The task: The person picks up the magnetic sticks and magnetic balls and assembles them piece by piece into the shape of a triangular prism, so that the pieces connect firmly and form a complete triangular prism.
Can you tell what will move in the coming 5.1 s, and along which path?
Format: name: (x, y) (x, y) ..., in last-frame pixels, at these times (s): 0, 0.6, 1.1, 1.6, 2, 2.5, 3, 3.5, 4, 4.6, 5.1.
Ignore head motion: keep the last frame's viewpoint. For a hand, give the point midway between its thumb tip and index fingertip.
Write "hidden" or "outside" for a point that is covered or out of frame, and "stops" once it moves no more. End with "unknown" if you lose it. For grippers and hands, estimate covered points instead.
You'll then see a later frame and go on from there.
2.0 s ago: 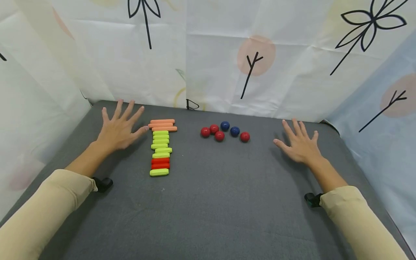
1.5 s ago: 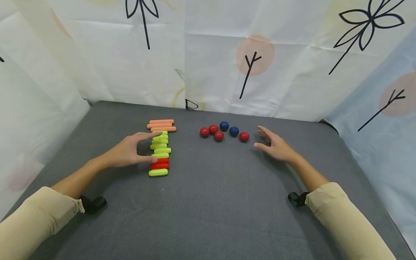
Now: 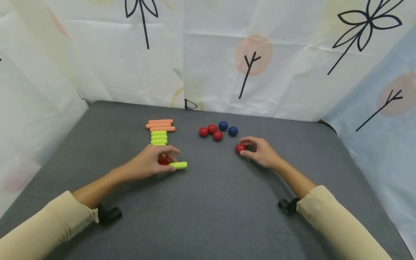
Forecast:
red magnetic ball: (240, 149) (232, 158) (231, 158) (231, 158) (231, 158) (232, 157) (233, 160) (235, 163) stops
short yellow-green magnetic stick: (178, 165) (211, 157) (217, 158) (217, 157) (218, 157) (219, 155) (220, 156) (224, 154) stops
red magnetic ball: (203, 132) (203, 132) (203, 132) (204, 133) (201, 140) (206, 154) (207, 153) (214, 147) (218, 145) stops
short red magnetic stick: (160, 167) (160, 167) (160, 167) (160, 167) (160, 167) (160, 167) (160, 167) (160, 167) (160, 169) (199, 166) (221, 166)
left hand: (176, 163) (210, 154) (210, 144) (203, 126) (202, 134) (207, 147) (201, 146) (163, 164) (160, 169) (198, 162) (221, 161)
right hand: (240, 147) (230, 157) (228, 158) (228, 158) (229, 158) (230, 157) (233, 160) (234, 164) (234, 165) stops

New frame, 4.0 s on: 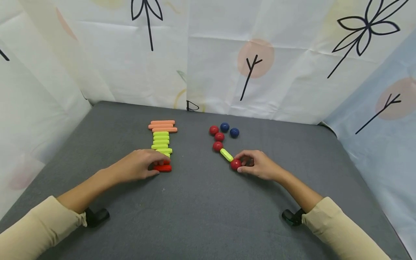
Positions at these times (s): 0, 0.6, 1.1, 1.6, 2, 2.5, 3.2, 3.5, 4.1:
short red magnetic stick: (162, 168) (201, 166) (222, 166) stops
short red magnetic stick: (165, 162) (165, 162) (165, 162) (165, 162) (165, 162) (163, 165) (202, 156) (209, 154) (214, 155)
left hand: (162, 168) (200, 162) (223, 162) (200, 155) (167, 158) (165, 166) (204, 152) (211, 149) (214, 139)

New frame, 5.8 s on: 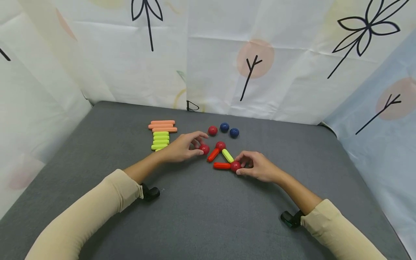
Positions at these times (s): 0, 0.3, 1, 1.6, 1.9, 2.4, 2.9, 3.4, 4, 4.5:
red magnetic ball: (204, 149) (204, 164) (208, 164) stops
short yellow-green magnetic stick: (161, 156) (161, 156) (161, 156) (161, 156) (161, 156) (161, 156) (161, 156) (164, 158) (197, 150) (223, 138)
left hand: (205, 146) (204, 160) (209, 161) (209, 159) (210, 159) (205, 158) (169, 154) (165, 159) (198, 147) (223, 136)
right hand: (234, 169) (235, 169) (234, 165) (219, 145) (220, 145) (229, 156) (232, 164) stops

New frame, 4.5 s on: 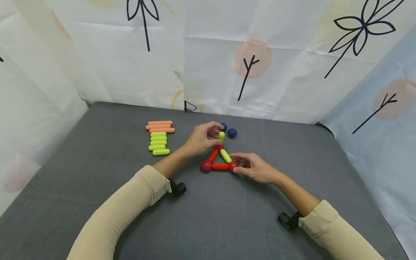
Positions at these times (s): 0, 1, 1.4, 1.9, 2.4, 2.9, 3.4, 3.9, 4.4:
short yellow-green magnetic stick: (161, 152) (161, 152) (162, 153) (172, 155) (202, 152) (207, 157) stops
left hand: (221, 136) (163, 152) (162, 155) (173, 153) (202, 151) (208, 158) (206, 133) (212, 127) (212, 119)

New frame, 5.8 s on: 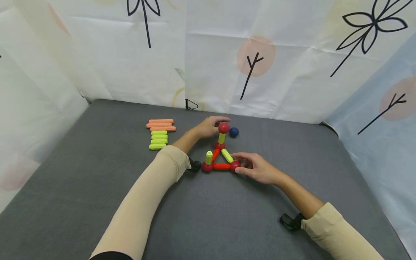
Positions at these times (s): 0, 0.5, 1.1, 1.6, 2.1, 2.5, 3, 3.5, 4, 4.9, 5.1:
blue magnetic ball: hidden (219, 122) (216, 130) (210, 149) stops
long peach magnetic stick: (163, 129) (163, 129) (163, 129) (163, 129) (163, 129) (163, 129) (160, 129) (174, 121) (207, 137) (216, 147) (216, 147)
left hand: (227, 125) (219, 120) (217, 126) (211, 146) (176, 128) (158, 128) (155, 127) (173, 120) (205, 140) (213, 147) (213, 147)

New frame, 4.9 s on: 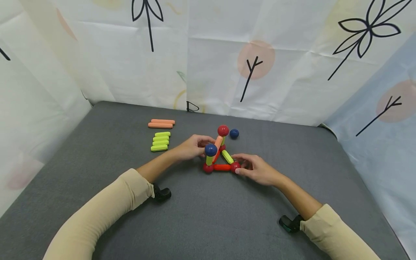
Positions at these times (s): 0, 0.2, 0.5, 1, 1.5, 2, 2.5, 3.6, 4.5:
red magnetic ball: (208, 168) (208, 168) (208, 168) (208, 168) (208, 168) (208, 168) (208, 168) (208, 168) (209, 160)
short yellow-green magnetic stick: (159, 148) (159, 148) (159, 148) (159, 148) (161, 151) (180, 149) (203, 139) (216, 140) (220, 135)
left hand: (213, 148) (213, 148) (204, 142) (161, 139) (163, 149) (179, 144) (200, 131) (208, 140) (206, 153)

